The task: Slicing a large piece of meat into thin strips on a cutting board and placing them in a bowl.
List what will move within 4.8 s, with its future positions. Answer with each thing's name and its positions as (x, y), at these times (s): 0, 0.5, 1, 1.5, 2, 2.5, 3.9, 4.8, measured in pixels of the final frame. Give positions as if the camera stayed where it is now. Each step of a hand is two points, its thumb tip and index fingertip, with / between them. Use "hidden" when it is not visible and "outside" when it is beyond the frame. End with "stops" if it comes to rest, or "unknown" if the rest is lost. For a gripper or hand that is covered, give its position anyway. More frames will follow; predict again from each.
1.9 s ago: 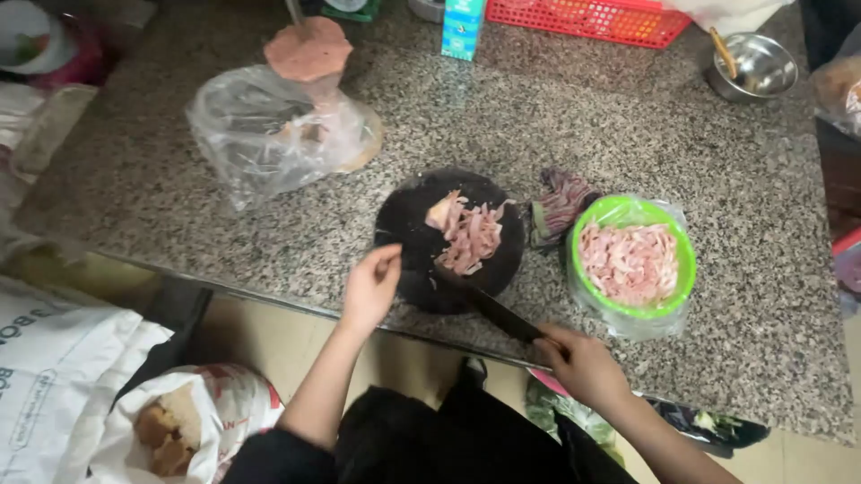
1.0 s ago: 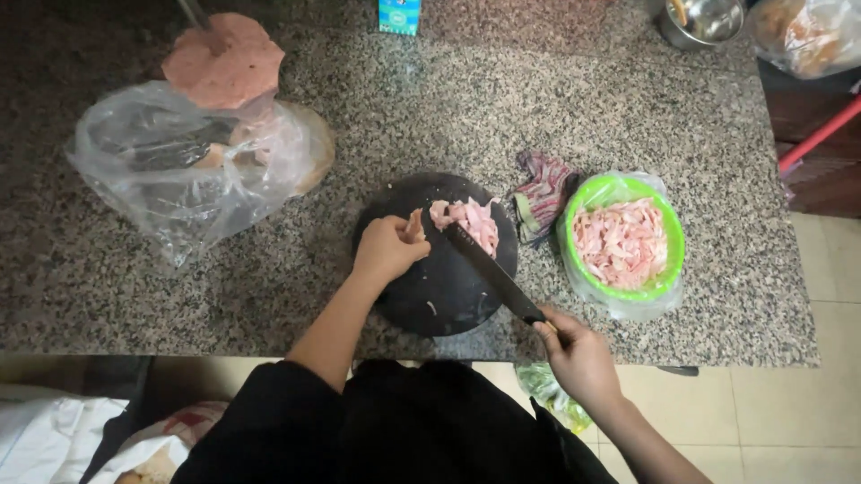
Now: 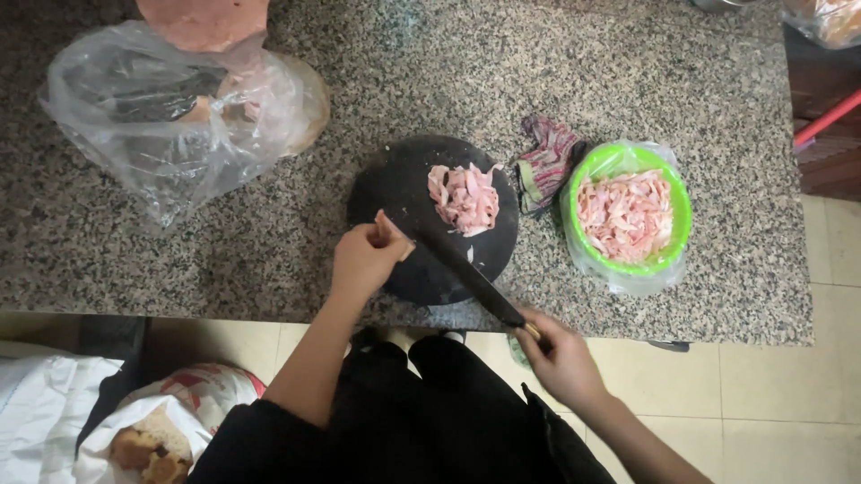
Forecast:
cleaver knife with wooden handle: (476, 284) (465, 247) (442, 265) (419, 223) (420, 226) (428, 230) (437, 248) (449, 247)
left hand: (404, 250)/(388, 239) (400, 233)/(383, 218) (400, 241)/(398, 249) (406, 237)/(390, 237) (406, 235)/(398, 237) (402, 238)/(396, 242) (402, 237)/(390, 236) (395, 239)/(388, 240)
right hand: (512, 337)/(508, 313) (484, 304)/(478, 271) (471, 335)/(471, 299) (442, 288)/(437, 257) (447, 295)/(443, 264) (455, 300)/(451, 270) (458, 311)/(453, 281) (467, 296)/(463, 265)

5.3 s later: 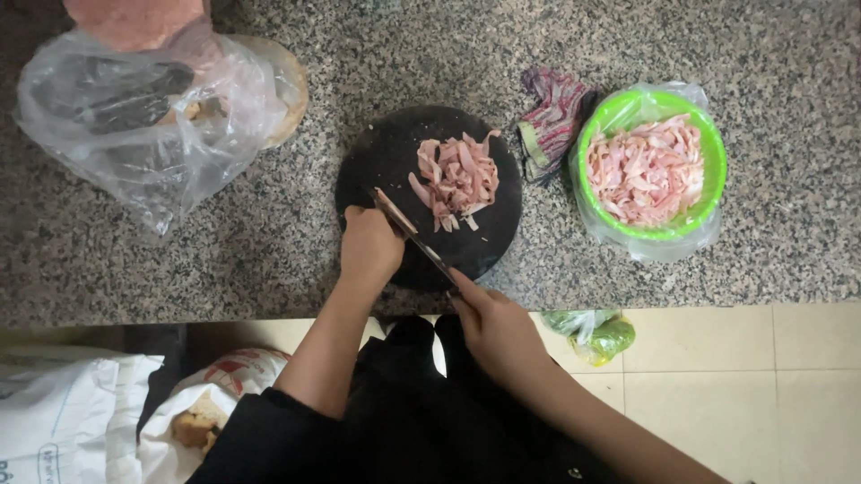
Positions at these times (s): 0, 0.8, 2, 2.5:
cleaver knife with wooden handle: (424, 249) (410, 229) (415, 230) (359, 358)
left hand: (396, 229)/(380, 225) (393, 227)/(387, 227) (283, 458)/(280, 441) outside
right hand: (452, 301)/(449, 270) (446, 289)/(442, 260) (474, 252)/(459, 226) (298, 482)/(288, 470)

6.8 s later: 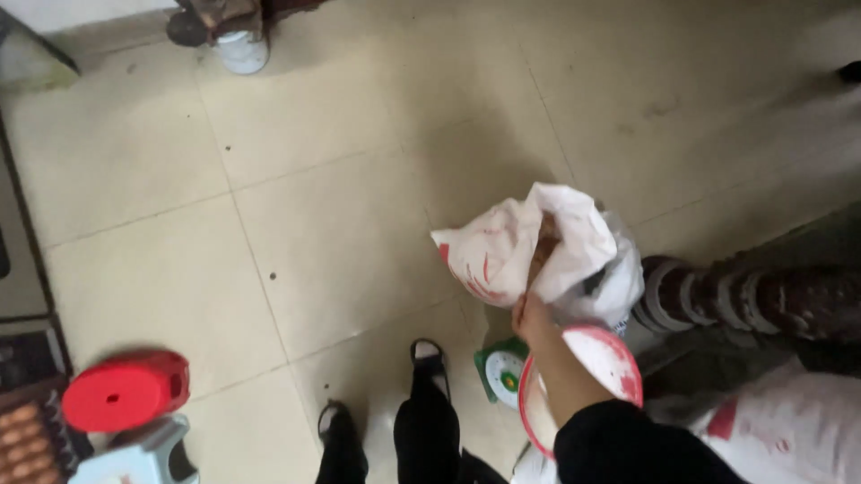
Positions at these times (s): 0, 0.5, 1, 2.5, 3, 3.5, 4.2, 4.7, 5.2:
right hand: (534, 288)/(528, 294) (514, 304)/(497, 316) (547, 378)/(522, 393) unknown

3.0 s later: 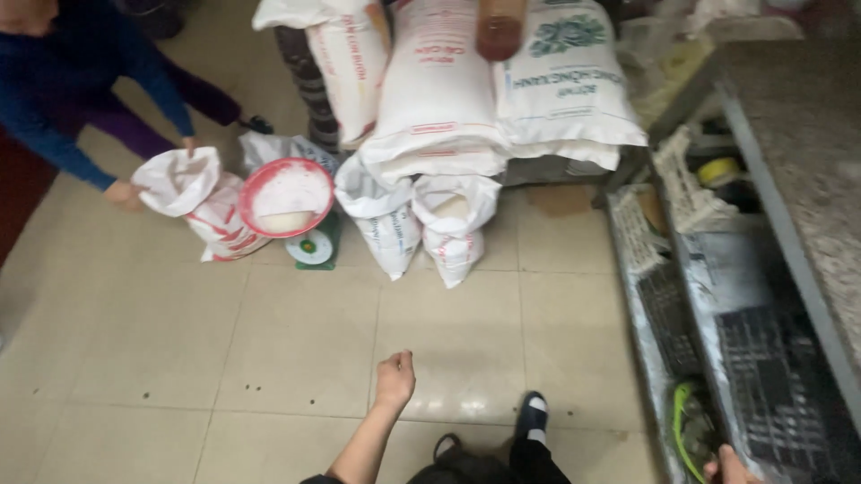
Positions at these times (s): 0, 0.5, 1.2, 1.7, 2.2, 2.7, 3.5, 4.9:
left hand: (405, 349)/(412, 370) (541, 301)/(541, 324) outside outside outside outside outside outside

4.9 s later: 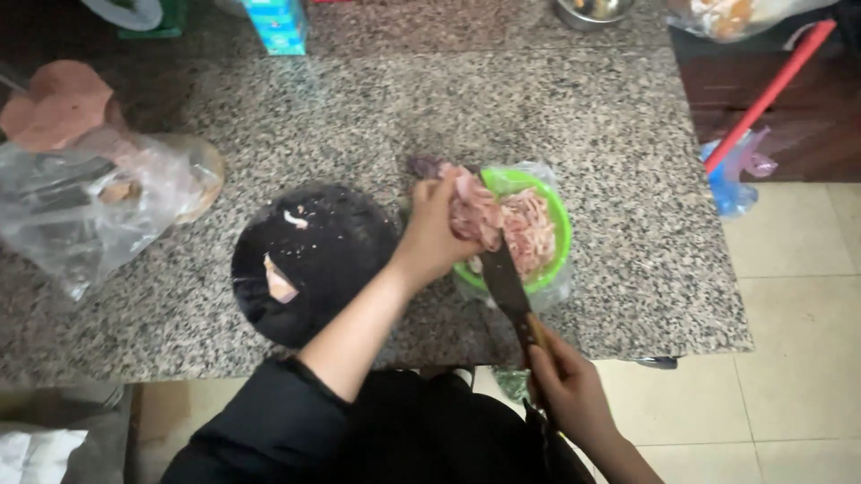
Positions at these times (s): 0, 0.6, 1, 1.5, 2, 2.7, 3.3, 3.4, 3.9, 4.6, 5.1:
cleaver knife with wooden handle: (506, 282) (566, 265) (568, 285) (553, 283) (585, 271) (496, 259) (534, 277) (556, 282) (594, 297) (332, 273) (309, 310)
pile of sliced meat strips: (472, 208) (502, 220) hidden hidden hidden hidden hidden hidden hidden hidden hidden
small pale meat scrap: (295, 219) (295, 219) (295, 219) (295, 219) (295, 219) (301, 223) (322, 222) (360, 214) hidden hidden hidden
left hand: (485, 244)/(465, 176) (505, 271)/(556, 225) (469, 239)/(518, 192) (463, 256)/(519, 189) (470, 258)/(508, 208) (313, 232)/(308, 206) (327, 221)/(322, 220) (366, 215)/(357, 216) (476, 231)/(490, 211) (287, 283)/(276, 277) (282, 288)/(284, 290)
right hand: (533, 353)/(528, 317) (588, 345)/(583, 318) (604, 371)/(590, 347) (595, 367)/(583, 352) (620, 368)/(601, 365) (535, 360)/(523, 356) (553, 385)/(552, 362) (565, 387)/(559, 369) (593, 400)/(587, 380) (365, 329)/(363, 296) (359, 364)/(356, 337)

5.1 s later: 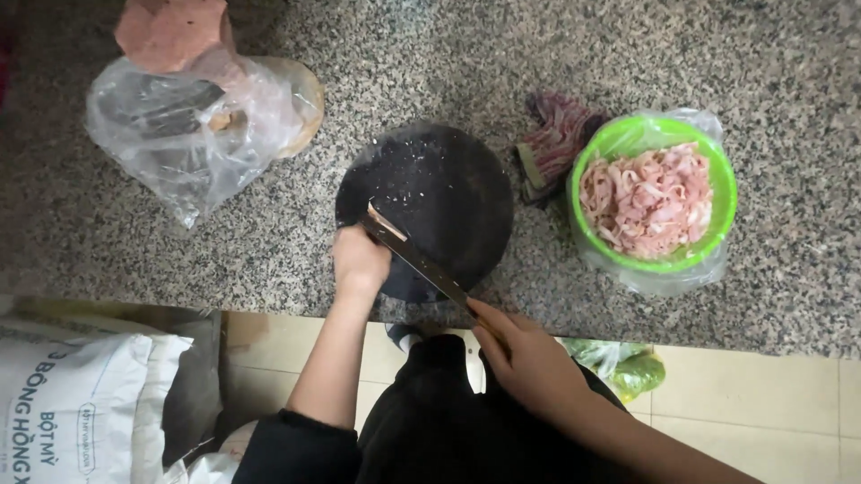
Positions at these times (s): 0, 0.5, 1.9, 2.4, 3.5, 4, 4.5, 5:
cleaver knife with wooden handle: (428, 270) (408, 248) (425, 242) (413, 256) (398, 235) (416, 264) (410, 257) (411, 249)
right hand: (477, 333)/(469, 301) (450, 297)/(442, 276) (464, 291)/(458, 272) (453, 307)/(446, 284) (434, 285)/(433, 265) (465, 321)/(455, 299) (450, 314)/(447, 292) (450, 300)/(445, 278)

